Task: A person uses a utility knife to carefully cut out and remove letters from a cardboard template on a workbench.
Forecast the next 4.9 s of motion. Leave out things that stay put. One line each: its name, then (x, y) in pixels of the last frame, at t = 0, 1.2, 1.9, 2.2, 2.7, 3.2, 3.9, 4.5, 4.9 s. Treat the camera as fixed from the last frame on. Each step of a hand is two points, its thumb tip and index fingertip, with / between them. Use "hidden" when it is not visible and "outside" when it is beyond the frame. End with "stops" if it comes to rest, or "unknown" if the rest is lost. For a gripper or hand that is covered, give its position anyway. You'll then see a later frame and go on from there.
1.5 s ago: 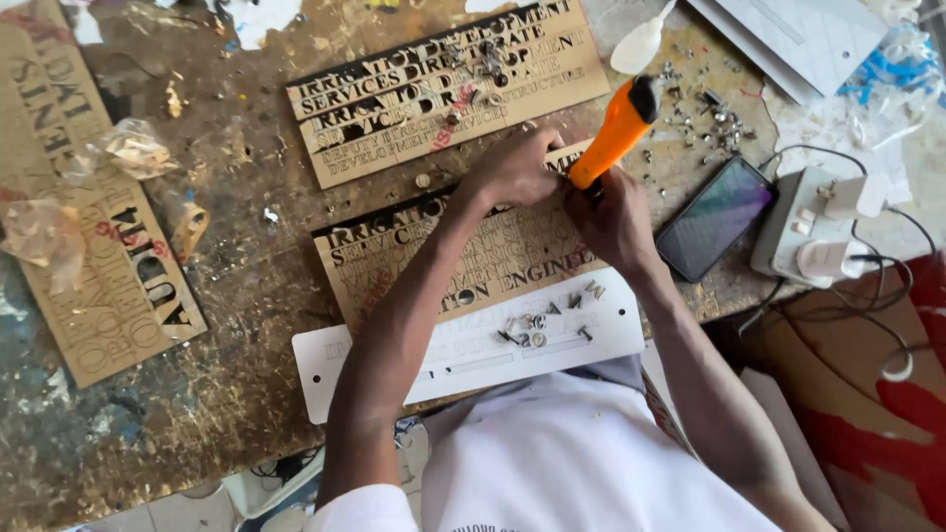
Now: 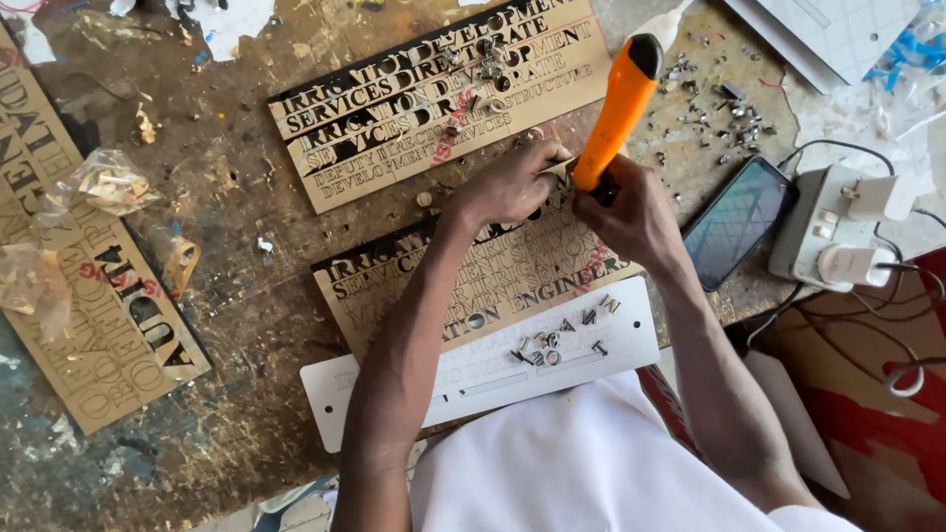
orange utility knife: (616, 115) (598, 114) (593, 112) (586, 113) (595, 108) (594, 111) (604, 123) (567, 153) (629, 129)
left hand: (541, 183)/(558, 166) (539, 182)/(559, 167) (544, 183)/(564, 177) (547, 185)/(571, 186) (542, 181)/(566, 181) (545, 180)/(566, 166) (552, 189)/(573, 167) (561, 185)/(588, 153) (547, 186)/(575, 168)
right hand: (569, 200)/(582, 191) (568, 205)/(567, 194) (564, 197)/(569, 187) (561, 198)/(566, 187) (569, 197)/(570, 188) (574, 197)/(581, 186) (581, 205)/(577, 193) (576, 207)/(578, 199) (594, 200)/(580, 177)

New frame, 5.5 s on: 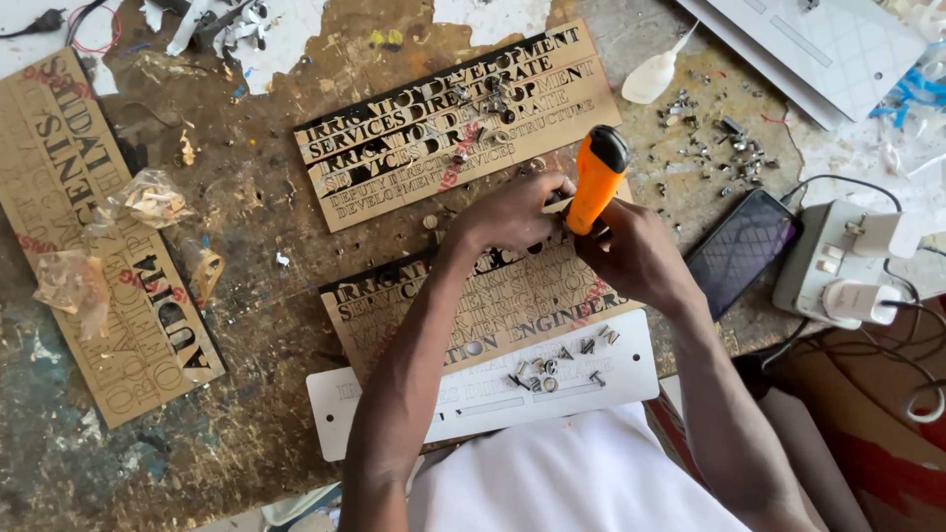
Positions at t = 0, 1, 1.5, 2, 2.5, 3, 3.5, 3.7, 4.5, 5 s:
orange utility knife: (596, 182) (611, 186) (597, 195) (622, 183) (664, 179) (638, 197) (626, 206) (625, 208) (623, 197) (619, 200)
left hand: (549, 220)/(576, 194) (560, 217)/(574, 207) (560, 215)/(571, 211) (553, 217)/(573, 197) (550, 215)/(563, 209) (541, 251)/(556, 217) (535, 253)/(555, 213) (531, 254)/(553, 211) (529, 249)/(558, 219) (545, 230)/(561, 220)
right hand: (575, 242)/(574, 223) (575, 246)/(575, 231) (575, 244)/(579, 234) (576, 235)/(577, 222) (587, 242)/(590, 216) (571, 259)/(577, 238) (565, 259)/(569, 241) (563, 257)/(570, 241) (558, 250)/(565, 242) (556, 252)/(563, 245)

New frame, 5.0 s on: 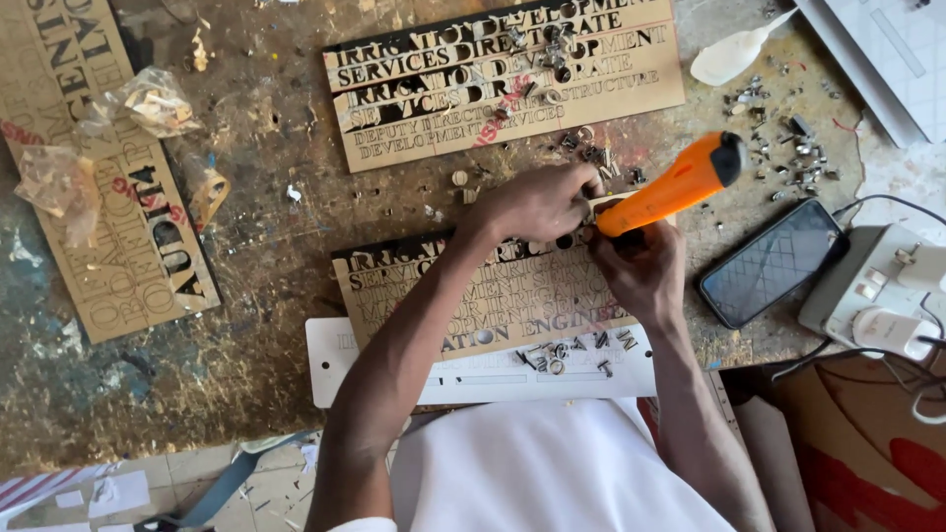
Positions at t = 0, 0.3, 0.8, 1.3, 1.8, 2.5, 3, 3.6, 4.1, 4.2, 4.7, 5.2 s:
orange utility knife: (670, 188) (691, 193) (684, 191) (676, 181) (642, 178) (656, 198) (655, 194) (665, 185) (613, 181) (607, 187) (700, 185) (673, 191)
left hand: (578, 207)/(596, 199) (592, 195)/(601, 200) (594, 192)/(606, 192) (594, 202)/(610, 193) (595, 190)/(612, 189) (593, 187)/(608, 188) (593, 184)/(608, 188) (589, 188)/(602, 189) (586, 186)/(604, 191) (591, 184)/(606, 186) (564, 221)/(599, 183) (572, 207)/(601, 188)
right hand: (589, 232)/(597, 226) (595, 231)/(603, 232) (594, 233)/(603, 229) (593, 234)/(604, 224) (594, 236)/(597, 215) (599, 234)/(605, 215) (602, 233)/(603, 215) (591, 235)/(594, 219) (584, 230)/(593, 234) (582, 231)/(593, 237) (600, 224)/(612, 213) (590, 229)/(603, 217)

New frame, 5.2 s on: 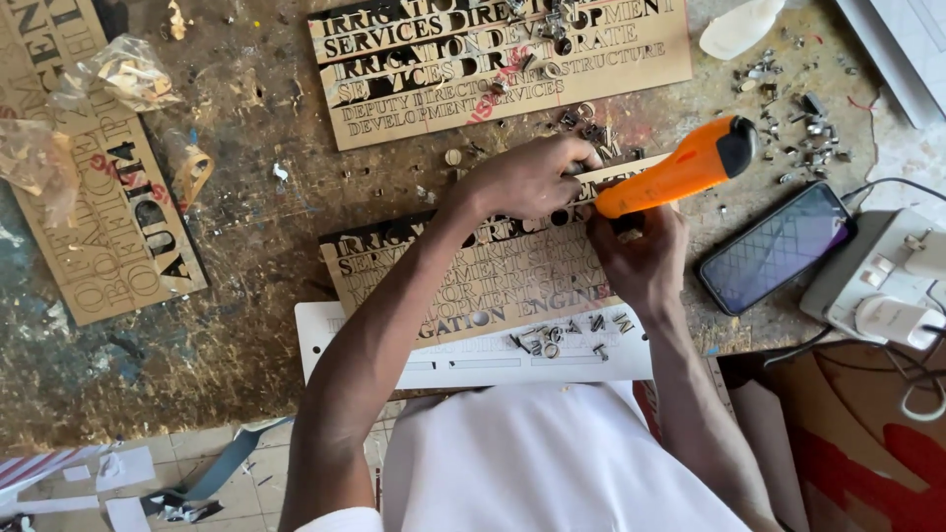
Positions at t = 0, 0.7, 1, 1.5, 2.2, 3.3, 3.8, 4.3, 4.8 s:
orange utility knife: (677, 171) (698, 173) (750, 188) (760, 235) (745, 206) (642, 179) (641, 173) (646, 163) (642, 175)
left hand: (571, 188)/(601, 167) (579, 186)/(601, 175) (589, 182)/(613, 173) (556, 221)/(594, 173) (543, 213)/(561, 170) (530, 208)/(550, 178) (526, 215)/(551, 171) (535, 196)/(554, 177) (535, 194)/(556, 176)
right hand: (589, 211)/(602, 198) (588, 210)/(602, 207) (619, 204)/(638, 187) (640, 206)/(666, 195) (624, 209)/(646, 189) (556, 218)/(572, 214) (556, 224)/(568, 210) (554, 214)/(569, 198) (544, 210)/(562, 216)

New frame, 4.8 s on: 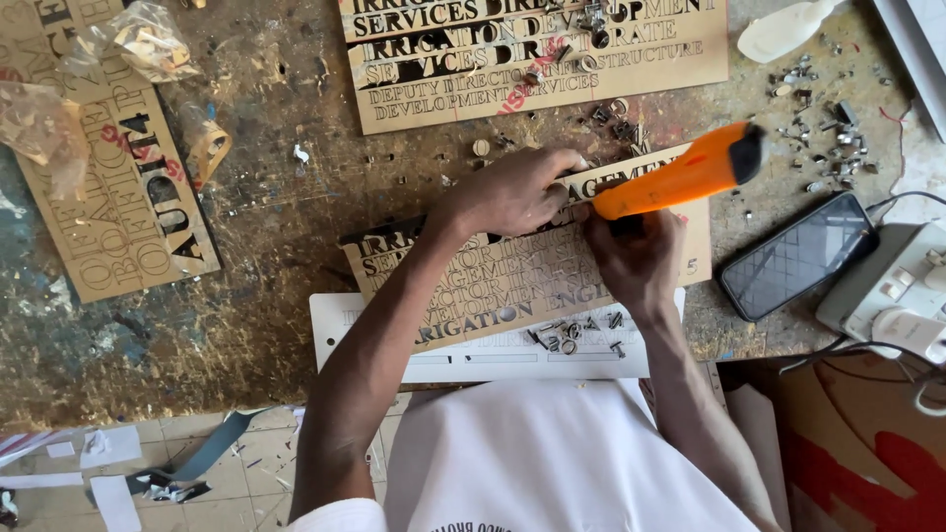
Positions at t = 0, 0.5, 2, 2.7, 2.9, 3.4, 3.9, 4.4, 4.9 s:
orange utility knife: (678, 176) (647, 187) (672, 208) (723, 208) (732, 228) (736, 237) (753, 237) (691, 227) (694, 217)
brown lettered template (Irrigation Management / Engineers): (526, 247) (528, 247) (528, 251) (530, 252) (529, 255) (533, 259) (539, 253) (556, 230) (555, 229)
left hand: (561, 189)/(582, 172) (566, 194)/(586, 170) (573, 189)/(593, 180) (559, 186)/(583, 170) (551, 187)/(577, 170) (530, 212)/(538, 203) (529, 226)/(529, 202) (551, 198)/(561, 170) (549, 206)/(559, 162)
right hand: (574, 206)/(592, 214) (589, 213)/(596, 198) (588, 219)/(601, 198) (602, 215)/(632, 197) (609, 222)/(640, 208) (616, 216)/(649, 208) (627, 214)/(667, 200) (571, 226)/(604, 208) (578, 215)/(607, 203)

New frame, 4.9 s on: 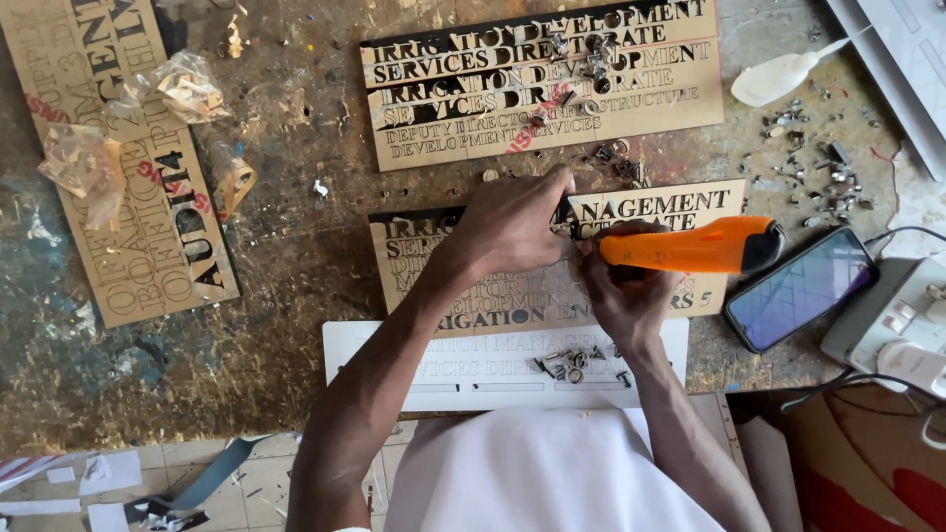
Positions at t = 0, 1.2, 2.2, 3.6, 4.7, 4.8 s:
orange utility knife: (689, 248) (682, 254) (686, 268) (706, 248) (683, 254) (692, 253)
left hand: (551, 237)/(561, 195) (564, 214)/(567, 212) (587, 217)/(558, 234) (572, 219)/(549, 233) (565, 220)/(561, 235) (565, 219)/(559, 235)
right hand: (578, 246)/(606, 234) (559, 242)/(590, 234) (575, 243)/(604, 238) (583, 251)/(612, 236) (577, 259)/(603, 233) (578, 261)/(606, 237)

